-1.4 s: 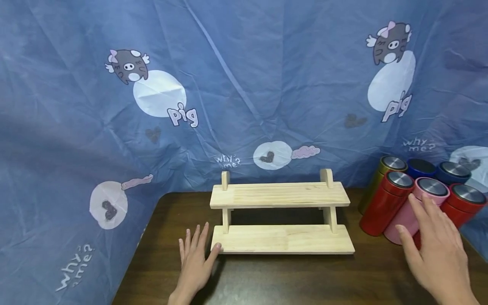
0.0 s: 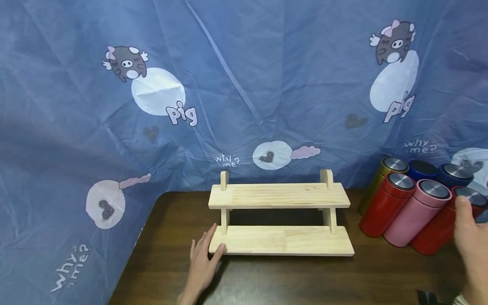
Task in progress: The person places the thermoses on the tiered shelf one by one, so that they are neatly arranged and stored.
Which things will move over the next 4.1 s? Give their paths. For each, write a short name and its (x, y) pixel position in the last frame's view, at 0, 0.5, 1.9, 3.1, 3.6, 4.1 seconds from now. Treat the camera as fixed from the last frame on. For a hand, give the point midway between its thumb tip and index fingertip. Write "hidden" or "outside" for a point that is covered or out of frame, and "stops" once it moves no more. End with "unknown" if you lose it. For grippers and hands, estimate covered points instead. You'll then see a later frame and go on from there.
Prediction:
right hand: (468, 189) (477, 198) (453, 197) unknown

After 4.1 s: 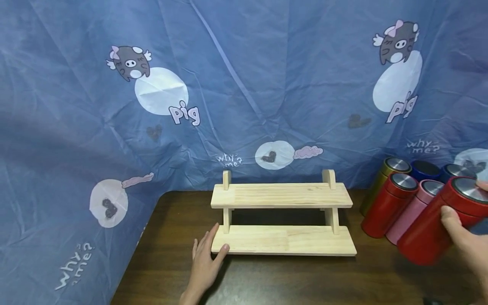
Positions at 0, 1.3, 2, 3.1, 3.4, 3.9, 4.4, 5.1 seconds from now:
red thermos with steel lid: hidden (343, 212) (305, 201) (267, 172) (258, 166) (244, 163) (242, 165) (240, 165)

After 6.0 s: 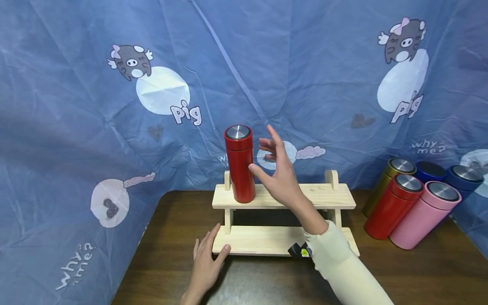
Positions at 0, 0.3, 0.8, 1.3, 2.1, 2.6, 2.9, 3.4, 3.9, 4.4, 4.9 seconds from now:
right hand: (256, 146) (272, 155) (300, 176) (327, 191) (373, 188) (400, 183) (424, 180) (434, 180) (434, 184) (423, 187) (420, 190)

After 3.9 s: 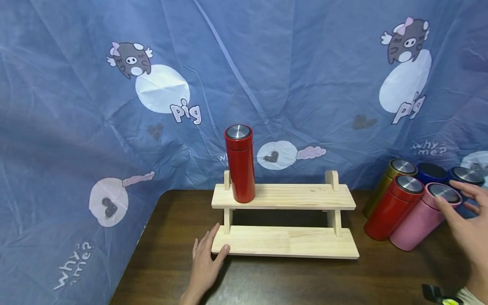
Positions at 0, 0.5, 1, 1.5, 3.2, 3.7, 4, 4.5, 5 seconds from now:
pink thermos with steel lid: (422, 217) (421, 216) (422, 216) (422, 217) (443, 215) (434, 217) (428, 218) (419, 220) (395, 216)
right hand: (435, 185) (424, 189) (421, 191) (421, 191) (446, 186) unknown

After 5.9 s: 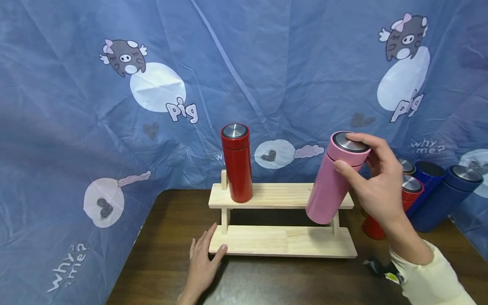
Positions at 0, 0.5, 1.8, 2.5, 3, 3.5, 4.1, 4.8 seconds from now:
pink thermos with steel lid: (335, 179) (306, 167) (283, 163) stops
right hand: (336, 150) (302, 139) (275, 137) (285, 139) (302, 152) (322, 176) (362, 187) (390, 183)

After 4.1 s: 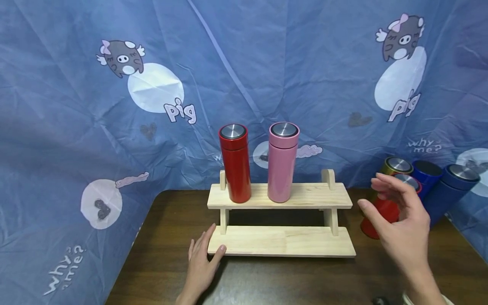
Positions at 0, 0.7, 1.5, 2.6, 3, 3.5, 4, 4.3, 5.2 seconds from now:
red thermos with steel lid: (387, 209) (387, 209) (388, 206) (387, 206) (387, 206) (389, 205) (394, 203) (396, 200) (385, 205)
right hand: (360, 186) (388, 182) (394, 182) (389, 183) (389, 183) (393, 182) (400, 179) stops

